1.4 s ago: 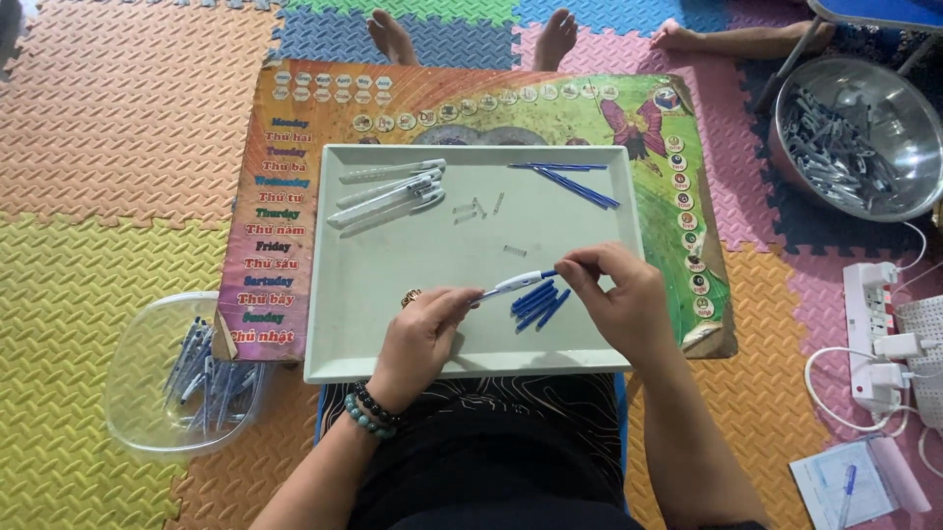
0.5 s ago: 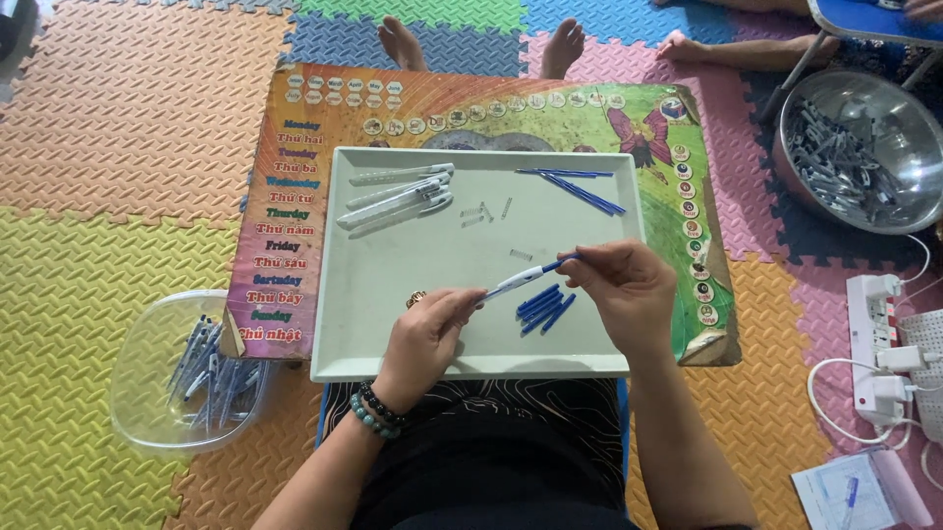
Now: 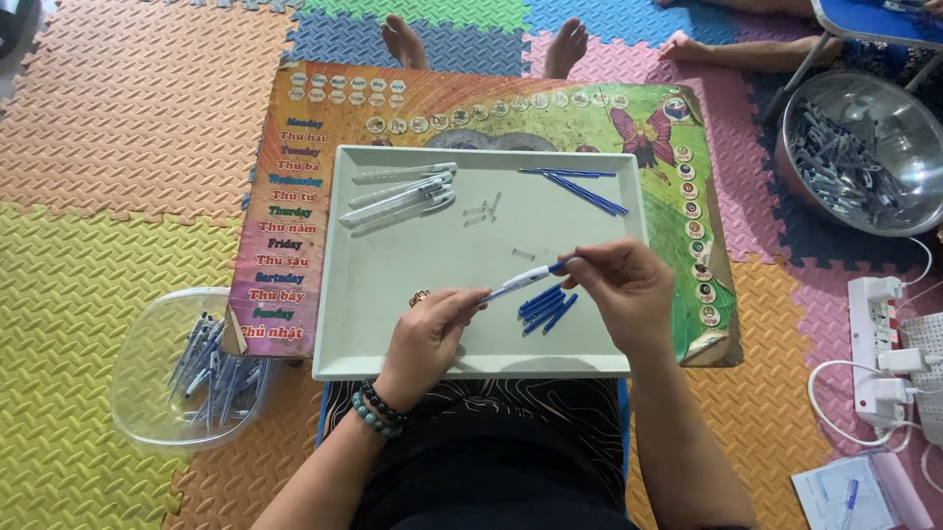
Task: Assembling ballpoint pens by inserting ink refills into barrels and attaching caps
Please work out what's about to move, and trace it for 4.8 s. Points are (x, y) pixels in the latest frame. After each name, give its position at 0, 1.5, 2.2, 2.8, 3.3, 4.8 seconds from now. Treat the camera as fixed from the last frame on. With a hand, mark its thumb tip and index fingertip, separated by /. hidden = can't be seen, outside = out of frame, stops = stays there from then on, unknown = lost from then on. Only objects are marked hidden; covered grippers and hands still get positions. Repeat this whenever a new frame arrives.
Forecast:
clear pen barrel with white clip: (395, 200) (395, 200) (395, 200) (448, 231) (482, 274) (484, 279)
small metal spring: (525, 255) (525, 255) (531, 248) (550, 246) (536, 259) hidden
thin blue ink refill: (589, 193) (589, 193) (589, 193) (589, 193) (589, 193) (574, 247)
left hand: (476, 306)/(490, 292) (229, 289)/(215, 274) (313, 223)/(302, 198) (407, 251)/(420, 235) (448, 299)/(461, 279) (458, 304)/(465, 288)
right hand: (570, 266)/(579, 253) (559, 242)/(560, 239) (541, 249)/(540, 241) (560, 237)/(559, 234) (547, 253)/(543, 246) (616, 238)/(616, 237)

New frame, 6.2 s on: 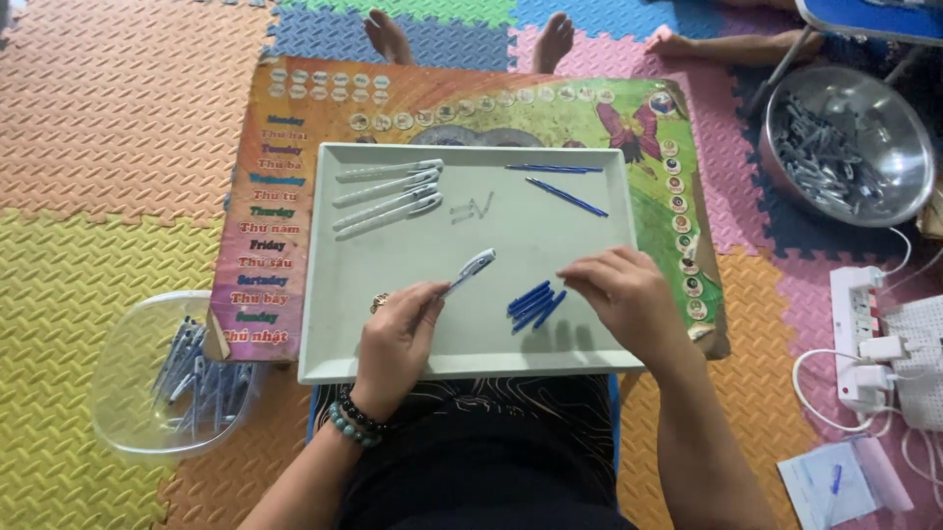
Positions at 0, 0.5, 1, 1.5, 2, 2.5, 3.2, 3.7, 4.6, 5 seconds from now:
clear pen barrel with white clip: (463, 277) (484, 288) (487, 293) (500, 298) (502, 300) (500, 302) (500, 305) (500, 307) (502, 305) (302, 247)
left hand: (440, 300)/(451, 284) (451, 310)/(462, 295) (450, 313)/(464, 297) (450, 323)/(472, 300) (449, 325)/(472, 301) (444, 325)/(466, 303) (446, 325)/(465, 307) (447, 333)/(468, 308) (449, 325)/(468, 307) (275, 289)/(275, 264)
right hand: (563, 278)/(562, 272) (576, 300)/(579, 294) (579, 282)/(576, 281) (567, 275)/(564, 277) (562, 288)/(563, 285) (552, 297)/(550, 291) (536, 296)/(539, 299) (536, 294)/(541, 312) (537, 296)/(538, 305) (552, 259)/(554, 265)

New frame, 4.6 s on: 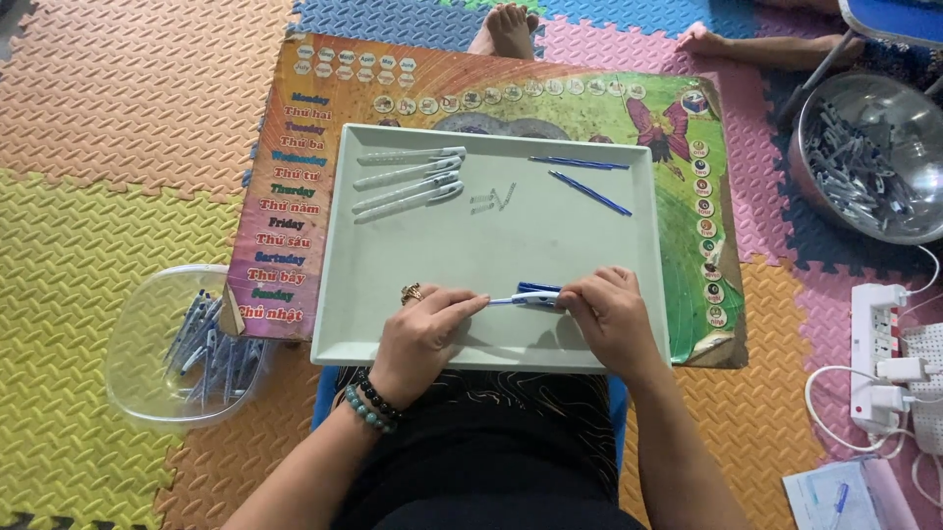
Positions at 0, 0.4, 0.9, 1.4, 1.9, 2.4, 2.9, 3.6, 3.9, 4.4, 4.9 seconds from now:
clear pen barrel with white clip: (522, 299) (329, 228) hidden hidden hidden hidden hidden hidden hidden hidden hidden
clear pen barrel with white clip: (408, 205) (408, 205) (408, 205) (419, 204) (501, 285) (517, 288) (506, 281) (507, 277) (506, 274) (510, 280) (514, 287)
small metal spring: (508, 193) (508, 193) (524, 216) (542, 242) (563, 274) hidden hidden hidden hidden hidden hidden
thin blue ink refill: (591, 193) (591, 193) (591, 193) (591, 193) (591, 193) (591, 193) (591, 193) (589, 211) (602, 239) (584, 268) (571, 265)
left hand: (466, 316)/(487, 298) (298, 268)/(300, 244) (156, 341)/(129, 314) (401, 225)/(408, 204) (468, 304)/(485, 284) (472, 316)/(497, 288) (477, 306)/(487, 286) (478, 304)/(484, 284) (478, 300)/(489, 283) (479, 302)/(492, 286) (478, 312)/(491, 291)
right hand: (558, 291)/(558, 301) (576, 255)/(577, 261) (527, 197)/(524, 193) (559, 254)/(559, 244) (571, 271)/(573, 265) (571, 285)/(571, 275) (624, 224)/(622, 212) (618, 231)/(625, 230) (637, 245)/(637, 240) (626, 262)/(628, 257) (617, 248)/(608, 245)

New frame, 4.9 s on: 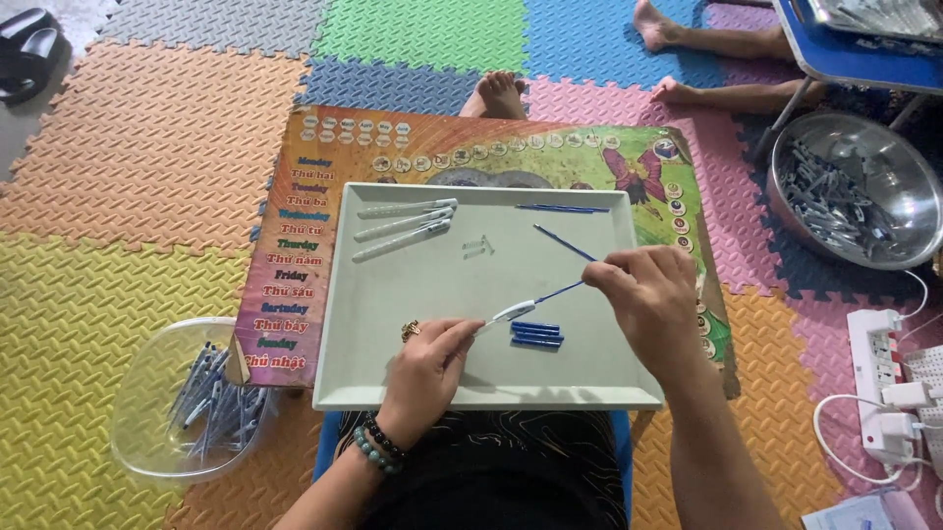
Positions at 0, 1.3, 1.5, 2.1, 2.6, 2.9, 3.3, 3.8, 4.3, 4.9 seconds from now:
clear pen barrel with white clip: (500, 318) (496, 316) (500, 317) (501, 318) (498, 318) (499, 319) (499, 315) (499, 316) (501, 320) (423, 294)
left hand: (466, 343)/(478, 323) (462, 333)/(478, 318) (464, 334)/(480, 319) (465, 336)/(482, 320) (463, 333)/(477, 318) (466, 335)/(480, 319) (467, 339)/(480, 322) (464, 338)/(478, 320) (464, 338)/(479, 324) (383, 317)/(398, 302)
right hand: (596, 277)/(586, 274) (573, 310)/(573, 308) (573, 310)/(570, 313) (570, 307)/(568, 307) (565, 301)/(562, 292) (562, 298)/(564, 285) (555, 293)/(555, 279) (550, 299)/(542, 291) (541, 309)/(531, 304) (550, 301)/(545, 281)

